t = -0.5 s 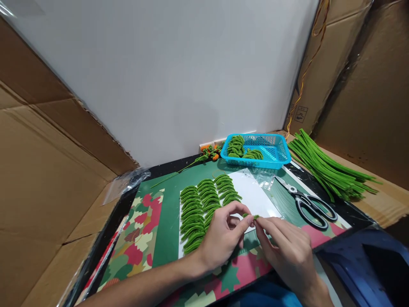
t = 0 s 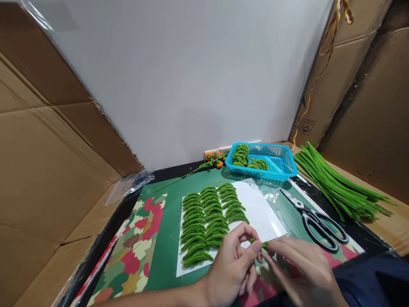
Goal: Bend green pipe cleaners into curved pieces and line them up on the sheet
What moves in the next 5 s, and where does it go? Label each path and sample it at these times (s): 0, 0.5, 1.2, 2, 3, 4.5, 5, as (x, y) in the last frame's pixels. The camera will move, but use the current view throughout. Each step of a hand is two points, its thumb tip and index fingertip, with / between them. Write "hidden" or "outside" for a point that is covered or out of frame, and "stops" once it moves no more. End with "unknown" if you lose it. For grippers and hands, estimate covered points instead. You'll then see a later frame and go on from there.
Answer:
short green pipe cleaner piece: (263, 245) (265, 258) (262, 254) (269, 254) (268, 253) (267, 246) (266, 243)
left hand: (265, 240)/(258, 246) (270, 255)/(265, 259) (268, 250)/(264, 256) (268, 250)/(265, 257) (269, 249)/(264, 254) (270, 245)/(264, 250) (271, 239)/(266, 256)
right hand: (270, 252)/(265, 254) (276, 258)/(274, 269) (270, 257)/(272, 268) (282, 254)/(274, 257) (280, 253)/(271, 256) (277, 249)/(269, 253) (282, 251)/(268, 247)

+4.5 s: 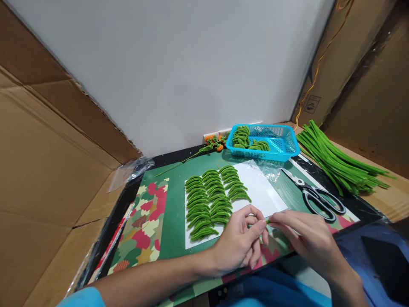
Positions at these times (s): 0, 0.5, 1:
right hand: (277, 221)/(269, 225) (282, 223)/(268, 220) (276, 216)/(264, 216)

